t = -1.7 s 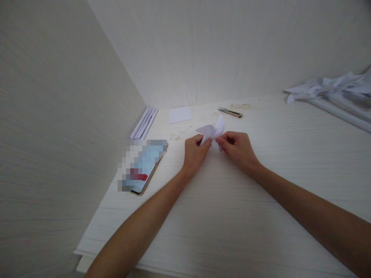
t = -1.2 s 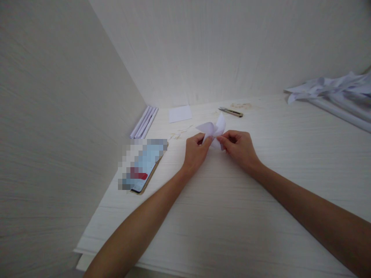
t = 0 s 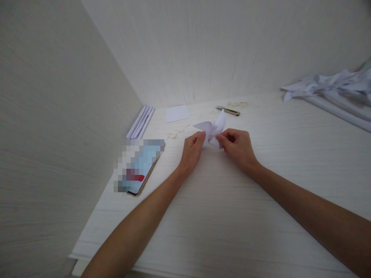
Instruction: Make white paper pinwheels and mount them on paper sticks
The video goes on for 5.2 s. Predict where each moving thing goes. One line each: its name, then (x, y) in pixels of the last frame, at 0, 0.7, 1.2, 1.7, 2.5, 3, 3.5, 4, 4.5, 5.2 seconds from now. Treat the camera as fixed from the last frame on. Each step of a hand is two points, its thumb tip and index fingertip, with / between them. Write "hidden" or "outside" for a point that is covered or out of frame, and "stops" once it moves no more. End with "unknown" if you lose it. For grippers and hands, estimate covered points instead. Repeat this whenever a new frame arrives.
left hand: (204, 131)/(204, 145) (206, 131)/(204, 144) (206, 131)/(203, 145) (207, 132)/(202, 145) (206, 135)/(205, 145) (207, 135)/(204, 146) (208, 134)/(207, 146) (210, 134)/(213, 145) (211, 134)/(214, 144) (212, 135)/(216, 141)

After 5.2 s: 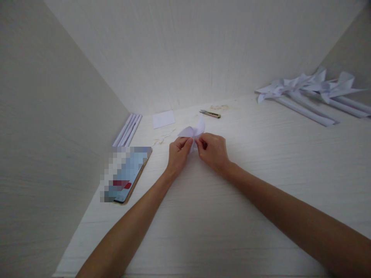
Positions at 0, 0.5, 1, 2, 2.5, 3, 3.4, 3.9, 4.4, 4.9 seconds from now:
left hand: (192, 139)/(196, 144) (192, 140)/(197, 144) (192, 140)/(197, 142) (191, 139)/(196, 143) (192, 138)/(196, 141) (193, 139)/(197, 134) (192, 139)/(197, 138) (192, 139)/(195, 146) (189, 141)/(191, 144) (192, 142)/(195, 142)
right hand: (198, 141)/(200, 148) (198, 141)/(199, 149) (197, 140)/(200, 147) (198, 139)/(200, 146) (197, 138)/(200, 145) (199, 137)/(200, 144) (197, 138)/(200, 146) (196, 138)/(198, 147) (192, 141)/(191, 148) (193, 140)/(195, 146)

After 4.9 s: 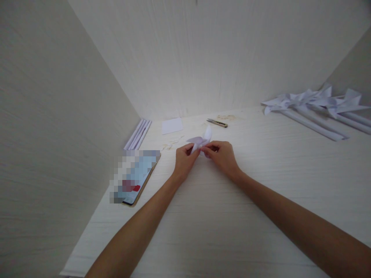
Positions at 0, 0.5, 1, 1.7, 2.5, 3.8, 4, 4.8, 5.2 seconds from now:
white paper pinwheel head: (201, 142) (202, 145) (195, 142) (196, 143) (203, 148) (211, 142) (210, 140) (223, 142) (223, 145)
rolled white paper stick: hidden hidden hidden hidden hidden (141, 124) (148, 131) (196, 176) (200, 177)
left hand: (201, 149)/(203, 149) (202, 151)/(204, 152) (194, 145)/(195, 146) (195, 145)/(193, 148) (202, 147)/(195, 147) (138, 131)/(140, 131) unknown
right hand: (201, 147)/(204, 153) (201, 146)/(206, 152) (201, 147)/(205, 150) (211, 137)/(213, 141) (198, 157)/(198, 150) (206, 142)/(206, 143) (207, 143)/(207, 143) (218, 140)/(216, 140) (220, 139)/(216, 140)

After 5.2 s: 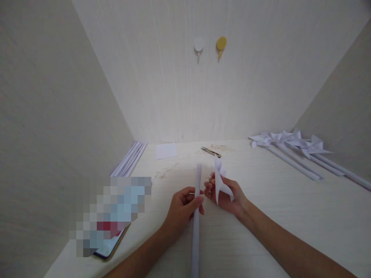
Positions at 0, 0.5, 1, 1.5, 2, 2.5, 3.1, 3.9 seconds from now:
white paper pinwheel head: (220, 181) (219, 177) (218, 176) (213, 175) (211, 176) (216, 177) (164, 163) (318, 148)
rolled white paper stick: (196, 219) (192, 223) (190, 223) (188, 229) (189, 231) (195, 230) (196, 201) (353, 178)
left hand: (205, 195)/(204, 195) (208, 200)/(204, 192) (204, 197)/(200, 191) (206, 200)/(205, 199) (206, 201)/(204, 200) (206, 200)/(204, 197) (183, 182)/(181, 183) (193, 190)/(189, 180)
right hand: (217, 176)/(213, 176) (215, 174)/(212, 174) (213, 173)/(213, 172) (210, 174)/(211, 174) (211, 175)/(210, 175) (213, 175)/(210, 174) (193, 206)/(200, 197) (352, 180)/(354, 180)

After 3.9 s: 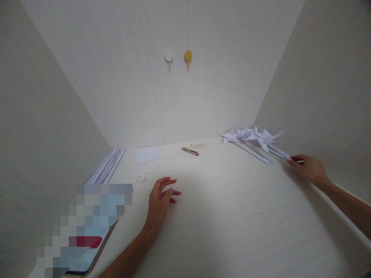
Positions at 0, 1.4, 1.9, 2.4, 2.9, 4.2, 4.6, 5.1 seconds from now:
square white paper sheet: (146, 154) (146, 154) (146, 154) (148, 153) (148, 153) (190, 188) (184, 190) (186, 191)
left hand: (174, 186)/(170, 179) (181, 190)/(180, 194) (151, 156)/(153, 155) (155, 154)/(146, 151) (154, 154)/(146, 149) (187, 191)/(186, 183) (174, 186)/(171, 177) (174, 207)/(177, 189)
right hand: (288, 160)/(289, 160) (201, 182)/(206, 188) (189, 195)/(195, 199) (189, 197)/(195, 201) (189, 198)/(195, 202) (197, 185)/(197, 173) (200, 183)/(199, 180) (202, 187)/(199, 181)

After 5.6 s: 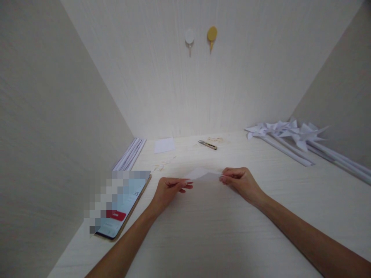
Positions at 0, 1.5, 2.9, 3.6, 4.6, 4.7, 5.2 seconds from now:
square white paper sheet: (204, 175) (193, 173) (213, 216) (212, 217) (207, 210) (207, 211) (195, 192)
left hand: (188, 182)/(191, 182) (189, 173)/(191, 174) (215, 217)/(214, 206) (215, 218)/(214, 203) (212, 212)/(213, 205) (212, 212)/(213, 206) (188, 184)/(185, 180)
right hand: (219, 178)/(221, 182) (204, 190)/(206, 191) (212, 185)/(208, 189) (213, 186)/(212, 192) (209, 185)/(211, 195) (209, 185)/(211, 196) (212, 181)/(212, 184)

